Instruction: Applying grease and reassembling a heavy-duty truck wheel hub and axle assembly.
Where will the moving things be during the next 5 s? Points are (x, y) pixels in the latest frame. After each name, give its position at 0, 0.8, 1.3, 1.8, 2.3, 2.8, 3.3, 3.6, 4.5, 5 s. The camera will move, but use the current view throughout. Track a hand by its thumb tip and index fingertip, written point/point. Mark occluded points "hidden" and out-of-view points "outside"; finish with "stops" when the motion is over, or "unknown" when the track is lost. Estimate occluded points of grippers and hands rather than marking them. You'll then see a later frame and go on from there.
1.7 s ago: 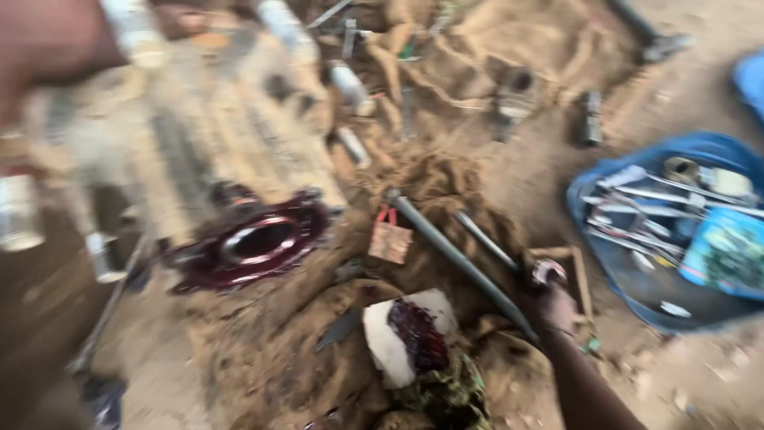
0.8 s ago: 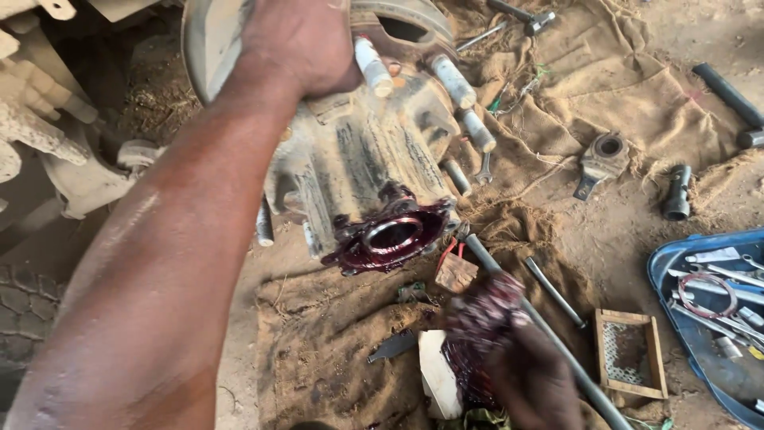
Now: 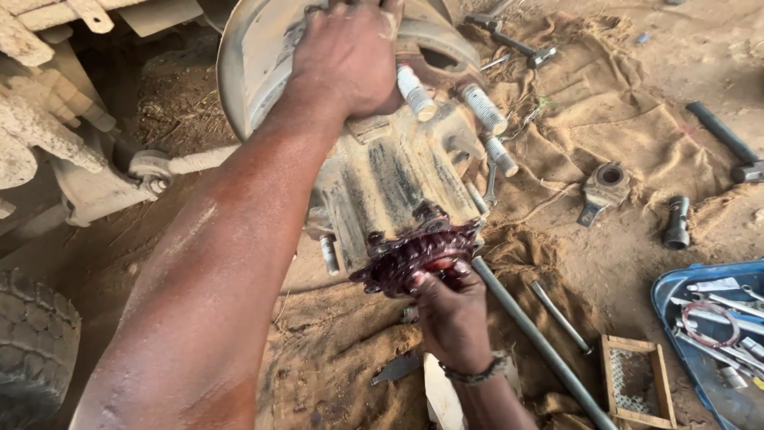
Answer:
grease-covered roller bearing: (426, 257) (431, 252) (428, 248) (429, 252) (426, 252) (456, 264) stops
left hand: (365, 60)/outside (363, 63)/outside (387, 57)/(395, 7) (371, 49)/(389, 32) (372, 48)/(401, 4) (379, 43)/outside (392, 53)/outside (393, 47)/outside (399, 53)/(414, 7) (393, 48)/outside
right hand: (422, 275)/(428, 270) (404, 294)/(452, 258) (397, 274)/(452, 239) (396, 273)/(440, 244) (392, 265)/(434, 246) (415, 280)/(449, 242) (445, 303)/(457, 282) (435, 306)/(447, 290) (410, 231)/(399, 226) (477, 303)/(475, 280)

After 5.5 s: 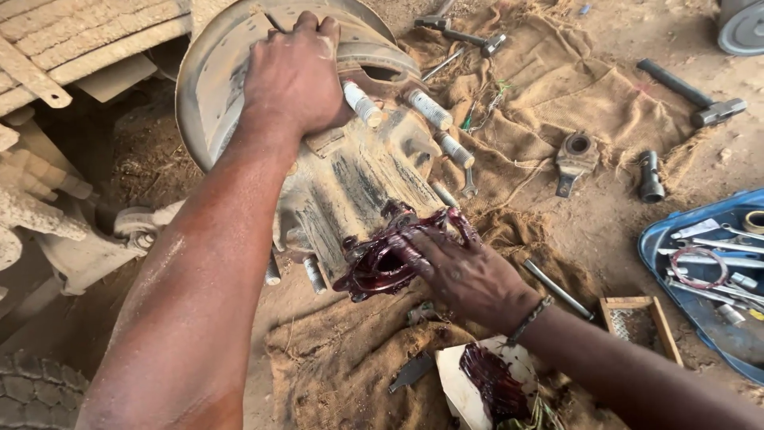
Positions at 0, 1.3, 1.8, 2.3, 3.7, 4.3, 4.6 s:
thin metal washer ring: (697, 268) (697, 268) (697, 268) (692, 260) (413, 265) (390, 257) (389, 259)
left hand: (324, 72)/(325, 20) (315, 104)/(294, 86) unknown
right hand: (425, 296)/(397, 251) (361, 349)/(363, 305) (630, 291)/(634, 294) (659, 263)/(672, 273) (441, 284)/(435, 273) (409, 270)/(406, 266) (410, 279)/(412, 269)

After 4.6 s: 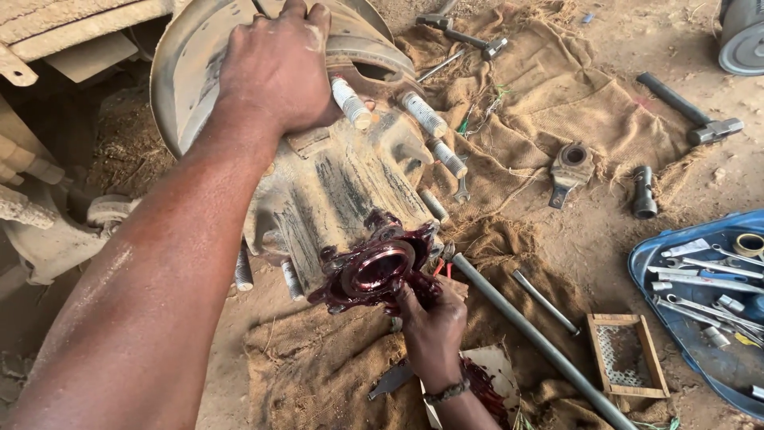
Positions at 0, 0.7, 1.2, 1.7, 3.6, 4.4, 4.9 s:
thin metal washer ring: (378, 268) (385, 274) (386, 272) (360, 263) (386, 271) stops
left hand: (340, 104)/(315, 11) (314, 55)/(326, 4) (336, 82)/(297, 62) (329, 92)/(303, 81) (316, 89)/(308, 55) (316, 82)/(311, 59) (307, 74)/(327, 8)
right hand: (401, 288)/(403, 277) (356, 288)/(407, 287) (372, 274)/(385, 244) (353, 297)/(326, 274) (399, 303)/(414, 284) (303, 354)/(319, 336) (355, 365)/(374, 328)

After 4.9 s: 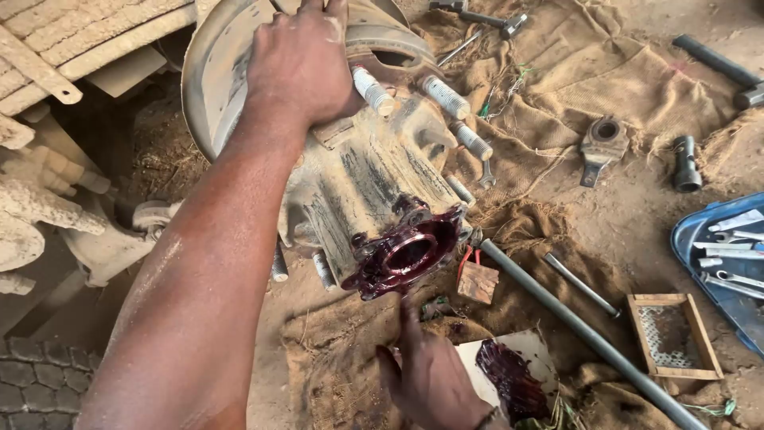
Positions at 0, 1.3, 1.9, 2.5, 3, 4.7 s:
left hand: (315, 63)/outside (325, 65)/(329, 4) (316, 71)/(324, 7) (306, 62)/outside (308, 63)/outside outside
right hand: (383, 350)/(399, 313) (458, 224)/(445, 225) (456, 291)/(447, 269) (354, 353)/(383, 332) (333, 338)/(372, 297) (650, 262)/(571, 254)

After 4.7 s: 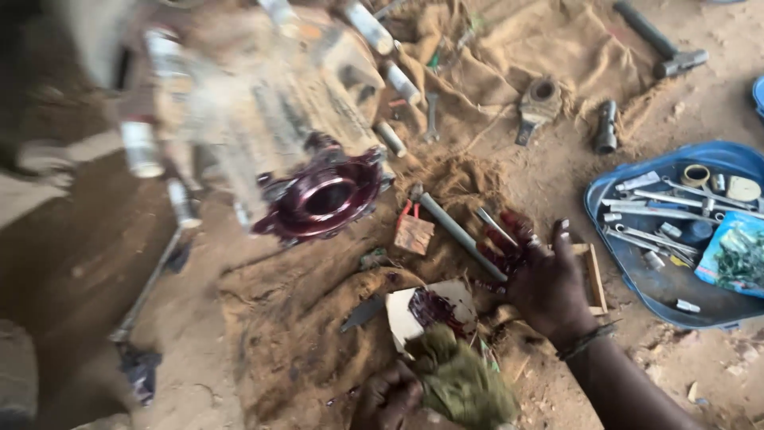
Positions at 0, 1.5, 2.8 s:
olive green rag: (466, 380) (399, 330) (334, 388)
left hand: (406, 428)/(402, 414) (409, 348)/(397, 325) (308, 429)/(322, 401)
right hand: (565, 224)/(499, 217) (466, 344)/(394, 333) outside

